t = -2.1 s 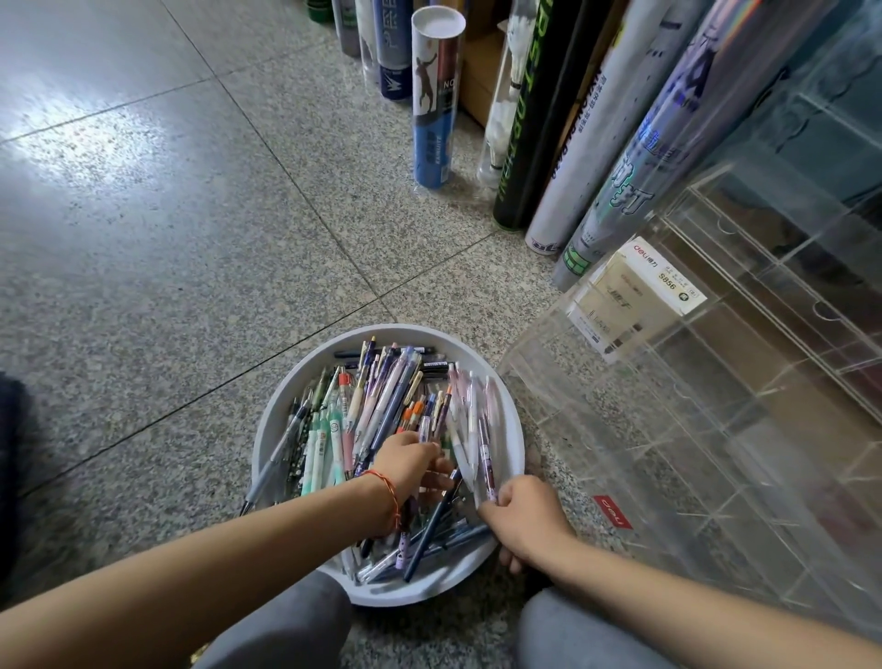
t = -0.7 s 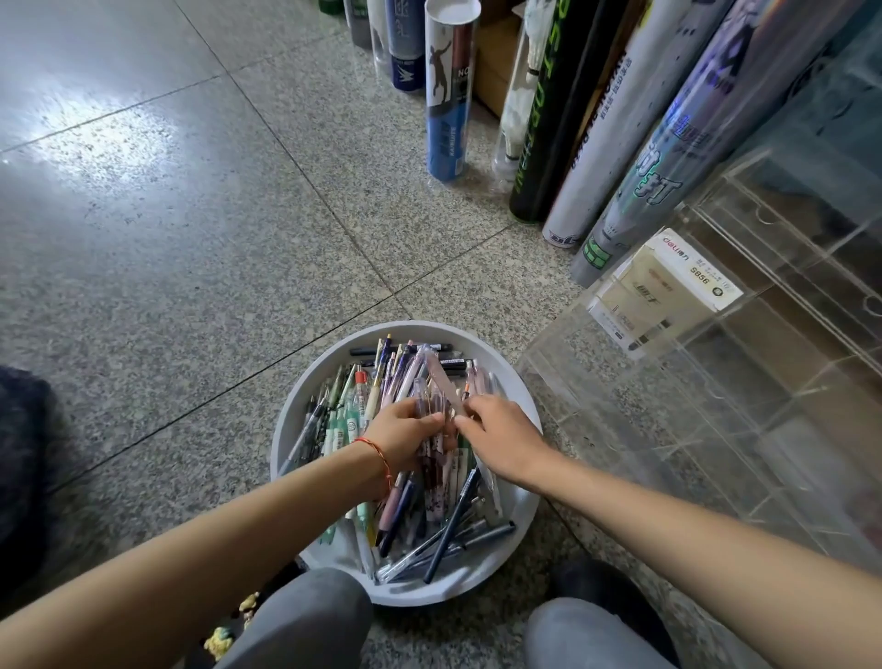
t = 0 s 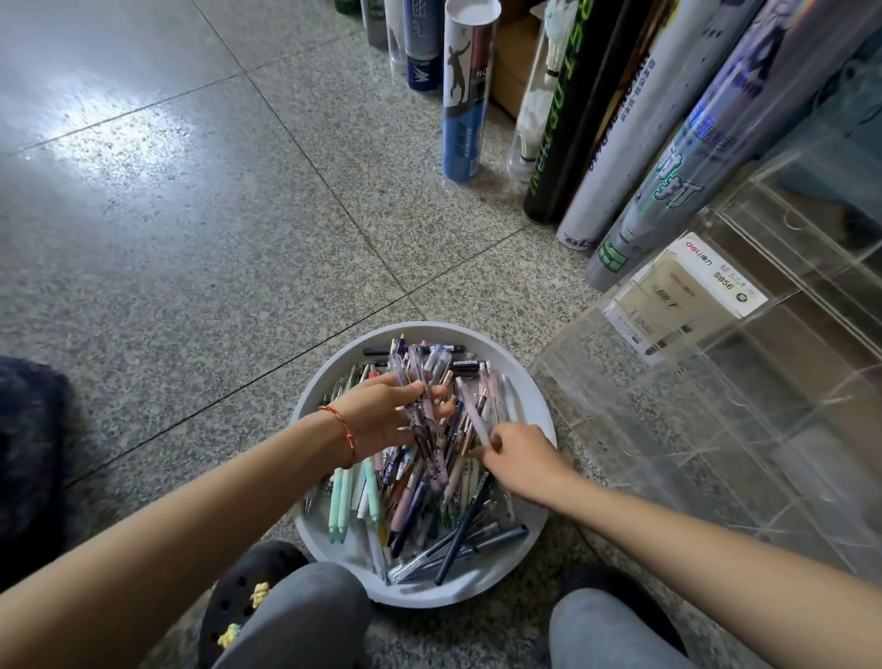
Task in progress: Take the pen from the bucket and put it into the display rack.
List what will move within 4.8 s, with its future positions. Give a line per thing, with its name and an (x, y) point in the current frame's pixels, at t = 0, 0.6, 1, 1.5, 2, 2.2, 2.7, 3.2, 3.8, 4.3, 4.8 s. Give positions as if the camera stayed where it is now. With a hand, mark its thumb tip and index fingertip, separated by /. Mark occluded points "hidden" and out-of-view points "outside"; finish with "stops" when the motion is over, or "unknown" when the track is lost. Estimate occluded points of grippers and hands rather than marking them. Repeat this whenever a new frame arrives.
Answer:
purple patterned pen: (433, 428) (472, 405) (531, 382) outside hidden hidden hidden hidden hidden hidden hidden
purple patterned pen: (416, 421) (455, 407) (519, 382) outside hidden hidden outside outside hidden hidden hidden
left hand: (427, 388)/(435, 385) (474, 405)/(501, 390) (546, 354)/(588, 349) outside unknown
right hand: (476, 446)/(491, 462) (477, 369)/(467, 364) (533, 317)/(531, 318) outside unknown

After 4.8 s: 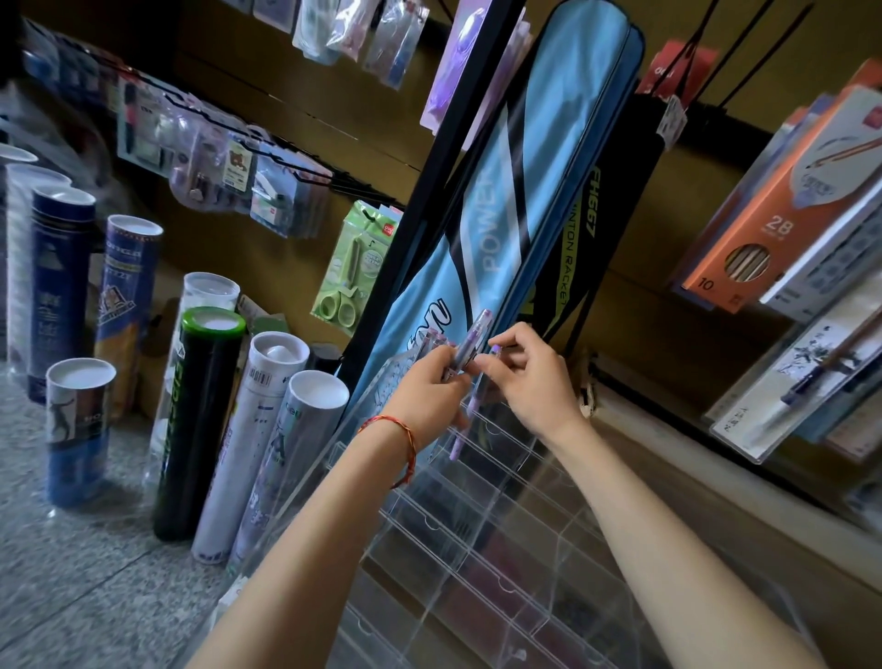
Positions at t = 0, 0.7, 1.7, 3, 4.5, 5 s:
purple patterned pen: (474, 403) (461, 432) hidden hidden hidden hidden
purple patterned pen: (463, 356) (486, 349) (498, 378) hidden hidden hidden
left hand: (466, 369)/(475, 370) (495, 369)/(510, 372) (463, 417)/(485, 339) outside outside outside
right hand: (473, 357)/(489, 353) (487, 325)/(485, 293) (505, 345)/(514, 337) outside outside outside

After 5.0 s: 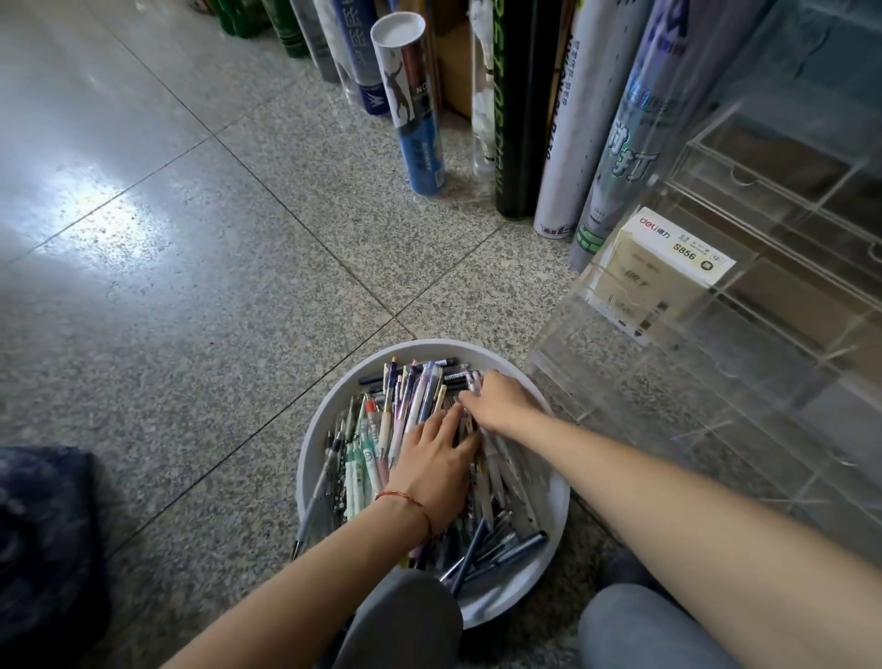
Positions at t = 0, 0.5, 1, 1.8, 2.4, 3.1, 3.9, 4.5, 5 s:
pale pink pen: (485, 423) (489, 419) (472, 367) (416, 381) (412, 390) (413, 393) hidden hidden hidden
pale pink pen: hidden (496, 421) (478, 369) (419, 383) (404, 388) (406, 395) hidden hidden hidden
pale pink pen: hidden (486, 424) (467, 369) (411, 384) (398, 392) (400, 397) hidden hidden hidden
pale pink pen: hidden (481, 424) (462, 370) (405, 386) (392, 394) (394, 399) hidden hidden hidden
left hand: (465, 460)/(485, 412) (442, 437)/(458, 397) (487, 387)/(474, 359) (432, 366)/(424, 414) (444, 404)/(429, 427) (428, 432)/(442, 423) unknown
right hand: (459, 392)/(476, 397) (469, 375)/(487, 384) (454, 332)/(450, 343) (518, 415)/(506, 424) (500, 408)/(502, 423) (481, 385)/(488, 407) unknown

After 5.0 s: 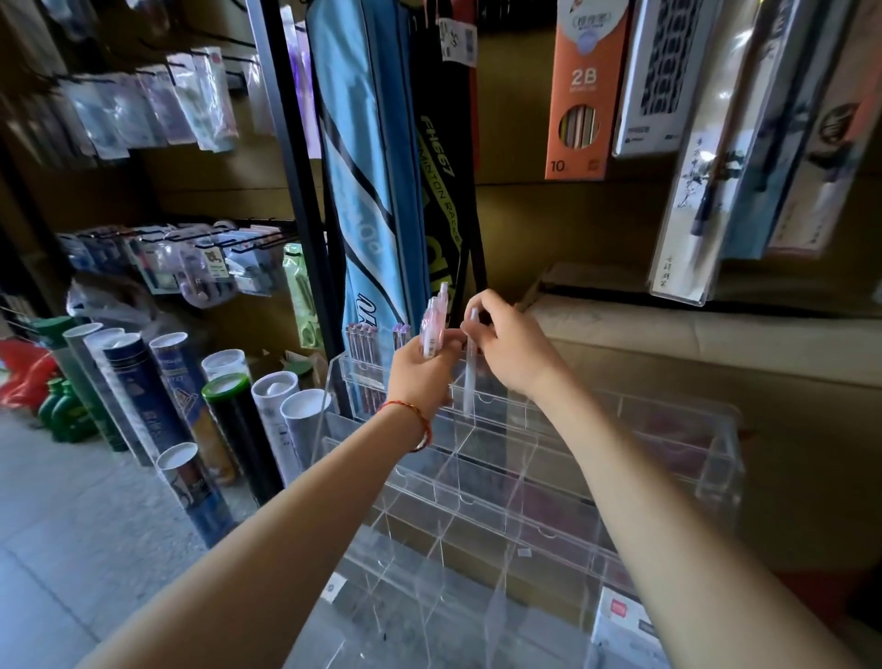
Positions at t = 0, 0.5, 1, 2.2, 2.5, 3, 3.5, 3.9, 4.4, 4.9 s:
pale pink pen: (471, 366) (470, 390) stops
pale pink pen: (438, 328) (439, 324) (460, 327) (482, 366) (479, 388) (479, 390) (489, 395) stops
pale pink pen: (433, 331) (432, 328) (453, 331) (452, 352) (446, 349) (448, 348) (453, 332) (465, 332) (497, 292) (503, 347)
pale pink pen: (427, 332) (427, 329) (448, 331) (445, 352) (438, 349) (441, 348) (442, 334) (450, 335) (458, 326) (454, 356)
left hand: (454, 340)/(467, 342) (455, 336)/(465, 340) (472, 327)/(486, 345) (440, 376)/(458, 385) (438, 373)/(459, 364) (443, 368)/(463, 359) (463, 358)/(479, 364) (477, 370)/(499, 370) (479, 333)/(484, 349) (454, 365)/(465, 338)
right hand: (464, 314)/(463, 319) (457, 340)/(467, 355) (459, 285)/(451, 287) (480, 323)/(474, 311) (475, 344)/(477, 339) (476, 347)/(476, 347) (456, 306)/(447, 322) (469, 292)/(467, 300) (520, 251)/(524, 225) (513, 300)/(499, 296)

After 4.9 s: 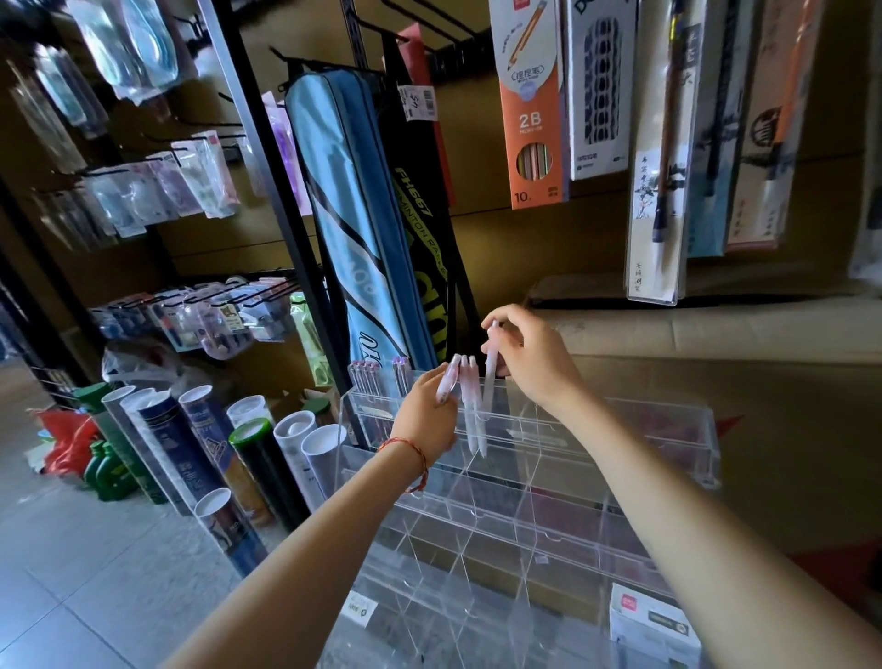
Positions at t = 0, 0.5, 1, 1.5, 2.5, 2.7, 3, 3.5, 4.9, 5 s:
pale pink pen: (491, 367) (488, 388) (479, 405) (482, 412) stops
pale pink pen: (448, 381) (447, 378) (446, 382) (445, 382) (494, 300) (527, 305) (500, 366) (498, 410) stops
left hand: (449, 389)/(457, 363) (448, 389)/(456, 361) (450, 394)/(458, 366) (450, 391)/(459, 366) (457, 358)/(455, 317) (474, 377)/(492, 334) (471, 383)/(494, 342) (468, 378)/(491, 345) (458, 391)/(485, 338) (457, 393)/(486, 338)
right hand: (492, 325)/(480, 323) (488, 325)/(482, 329) (467, 346)/(472, 347) (468, 369)/(477, 369) (510, 270)/(510, 258) (528, 268)/(528, 258) (493, 321)/(492, 324) (485, 355)/(485, 359) (478, 374)/(487, 389) (477, 373)/(489, 391)

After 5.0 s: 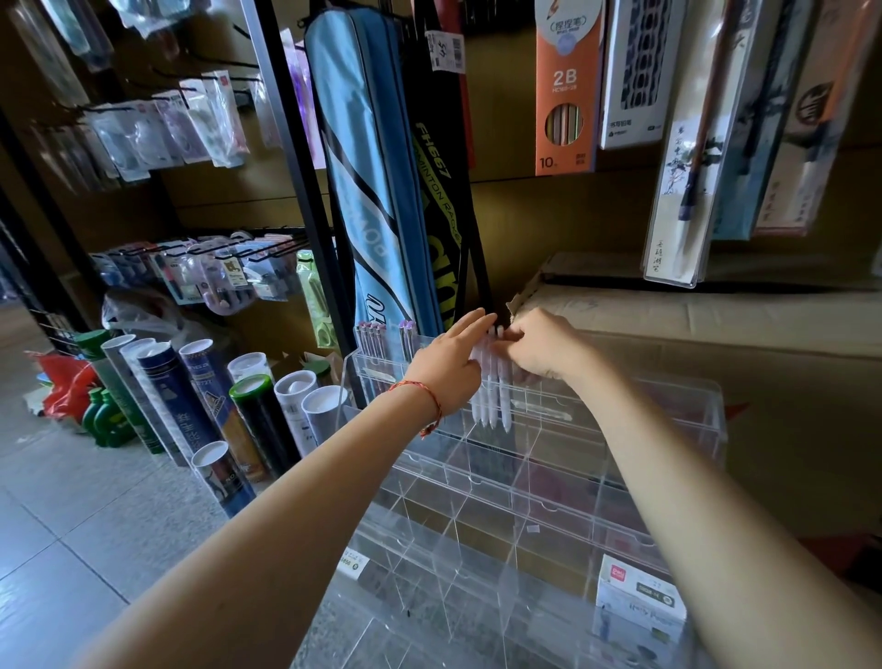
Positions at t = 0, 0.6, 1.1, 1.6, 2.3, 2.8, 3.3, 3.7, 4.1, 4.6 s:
left hand: (465, 359)/(498, 306) (460, 359)/(493, 309) (414, 387)/(436, 327) (218, 572)/(232, 531) outside outside outside outside outside outside
right hand: (487, 340)/(497, 360) (484, 337)/(501, 363) (491, 292)/(497, 314) (280, 464)/(290, 490) outside outside outside outside outside outside

